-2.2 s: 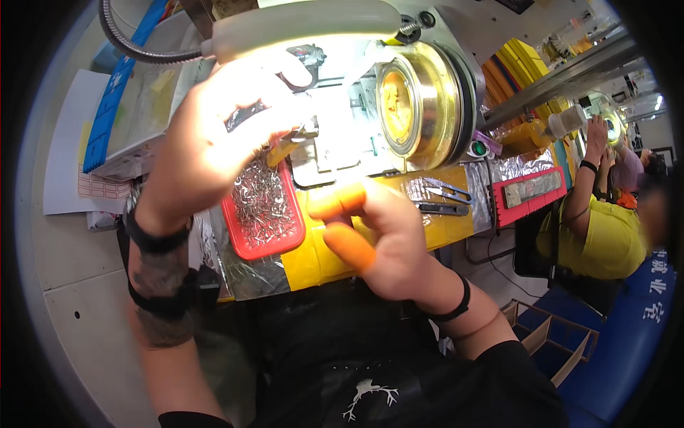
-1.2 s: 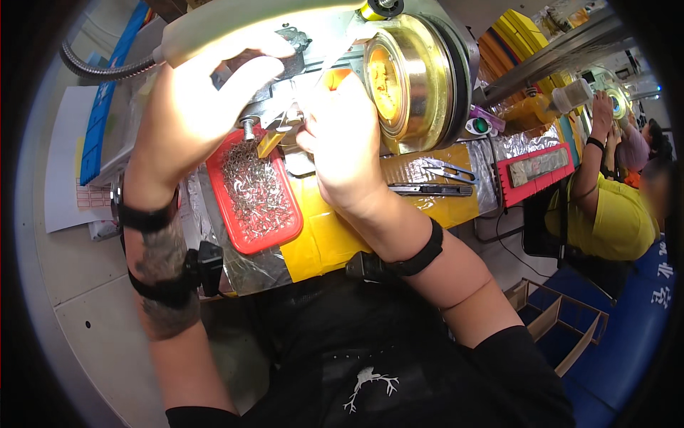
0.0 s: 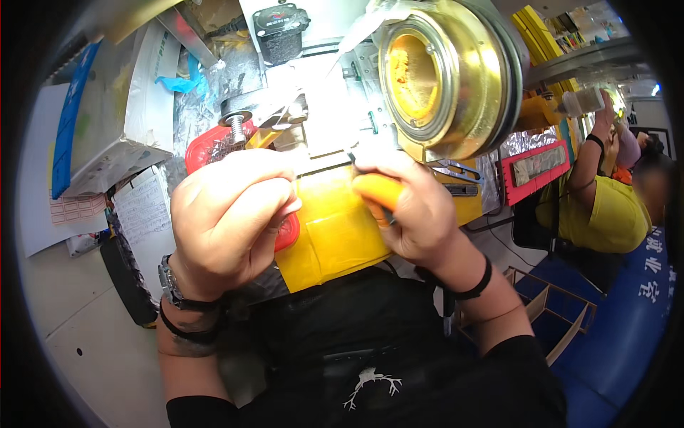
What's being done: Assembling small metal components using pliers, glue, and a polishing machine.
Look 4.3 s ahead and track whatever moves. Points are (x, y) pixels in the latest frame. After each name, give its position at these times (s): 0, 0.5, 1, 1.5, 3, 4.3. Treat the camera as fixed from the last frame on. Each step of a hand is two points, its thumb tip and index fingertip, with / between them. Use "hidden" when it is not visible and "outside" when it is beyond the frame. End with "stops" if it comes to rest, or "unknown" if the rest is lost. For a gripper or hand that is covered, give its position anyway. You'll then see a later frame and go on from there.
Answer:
blue-handled thread snips: (457, 171) (457, 171) (457, 171) (457, 171) (446, 165) (498, 146)
thin black stick tool: (353, 158) (342, 145) (395, 192) (381, 176) (344, 201) (344, 201)
left hand: (291, 193)/(283, 185) (287, 189)/(289, 180) (279, 180)/(270, 182) (279, 183)/(270, 183) (281, 213)/(274, 212) (231, 137)/(231, 102)
right hand: (369, 206)/(355, 185) (351, 183)/(346, 158) (394, 240)/(399, 217) (374, 234)/(368, 218) (464, 173)/(467, 160) (498, 158)/(501, 155)

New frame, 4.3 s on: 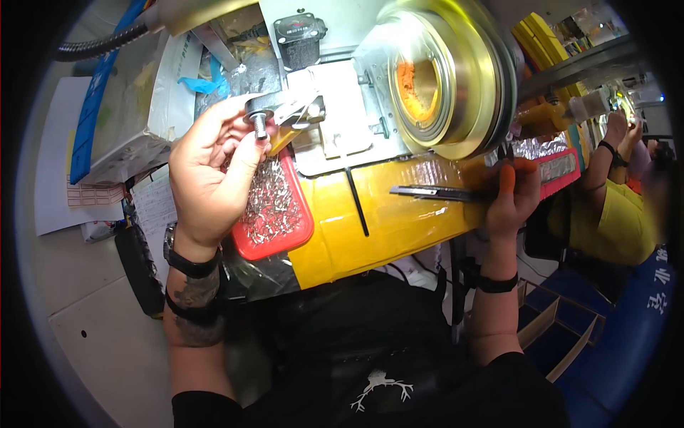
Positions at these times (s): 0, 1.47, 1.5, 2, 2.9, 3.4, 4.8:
blue-handled thread snips: (507, 154) (510, 156) (511, 155) (510, 158) (508, 157) (506, 158) (352, 172)
left hand: (252, 135)/(253, 103) (243, 131)/(245, 136) (243, 132)/(245, 137) (220, 127)/(218, 141) (216, 83)/(231, 80) (211, 71)/(222, 73) (164, 75)/(197, 91)
right hand: (507, 166)/(509, 163) (510, 170)/(513, 164) (510, 170)/(513, 164) (510, 172)/(514, 164) (509, 170)/(512, 161) (504, 168)/(509, 161) (350, 119)/(333, 157)

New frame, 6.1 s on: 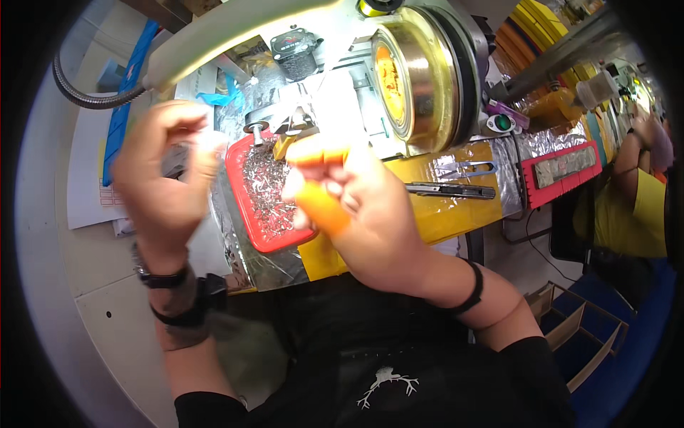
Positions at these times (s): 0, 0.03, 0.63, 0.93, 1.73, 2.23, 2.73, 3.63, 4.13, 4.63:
white plastic glue bottle: (596, 89) (596, 89) (596, 89) (596, 89) (596, 89) (596, 89) (649, 170) (426, 96) (609, 161) (597, 91)
small metal component: hidden hidden hidden hidden (326, 142) (305, 143) (334, 153) (343, 147) (347, 151) (338, 157)
left hand: (199, 128)/(184, 102) (234, 142)/(213, 110) (250, 146)/(253, 97) (286, 87)/(295, 22) (316, 150)/(311, 149) (288, 150)/(287, 138) (314, 146)/(318, 135) (322, 151)/(322, 139) (315, 153)/(316, 147) (314, 145)/(317, 138)
right hand: (308, 198)/(305, 174) (297, 172)/(297, 153) (318, 101)/(318, 99) (314, 101)/(308, 106) (335, 141)/(330, 145) (560, 139)/(582, 125) unknown

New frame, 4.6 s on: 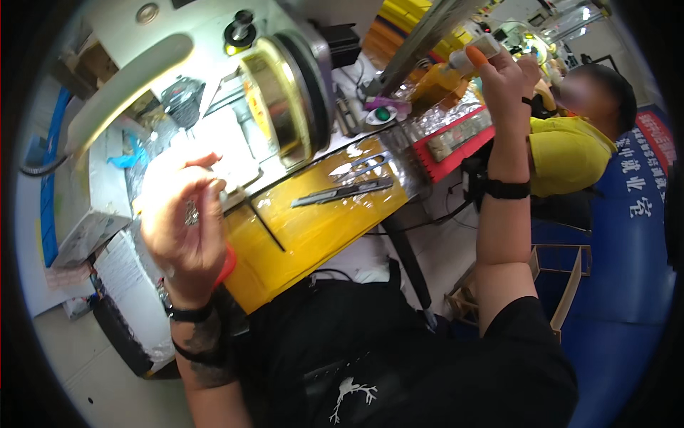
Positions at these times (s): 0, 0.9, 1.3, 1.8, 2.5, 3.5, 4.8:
black utility knife: (343, 192) (342, 189) (364, 199) (342, 204) (335, 211) (352, 194) (299, 220)
small metal component: (231, 189) (227, 175) (233, 181) (236, 185) (237, 184) (237, 187) (237, 179)
left hand: (209, 185)/(208, 177) (213, 182)/(216, 176) (212, 178)/(216, 172) (214, 182)/(217, 176) (222, 183)/(216, 174) (224, 189)/(219, 184) (229, 186)/(216, 184)
right hand: (468, 53)/(472, 45) (377, 195)/(375, 162) (361, 221)/(346, 192) (298, 214)/(307, 171) (294, 206)/(296, 181) (365, 194)/(359, 167) (256, 173)/(263, 160)

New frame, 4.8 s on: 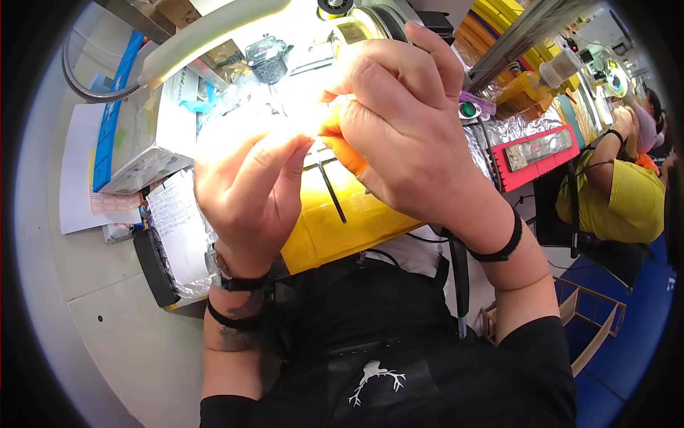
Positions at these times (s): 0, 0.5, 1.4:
left hand: (307, 143)/(294, 138) (321, 150)/(305, 148) (313, 147)/(306, 143)
right hand: (337, 136)/(347, 124) (342, 134)/(363, 128) (336, 135)/(346, 129)

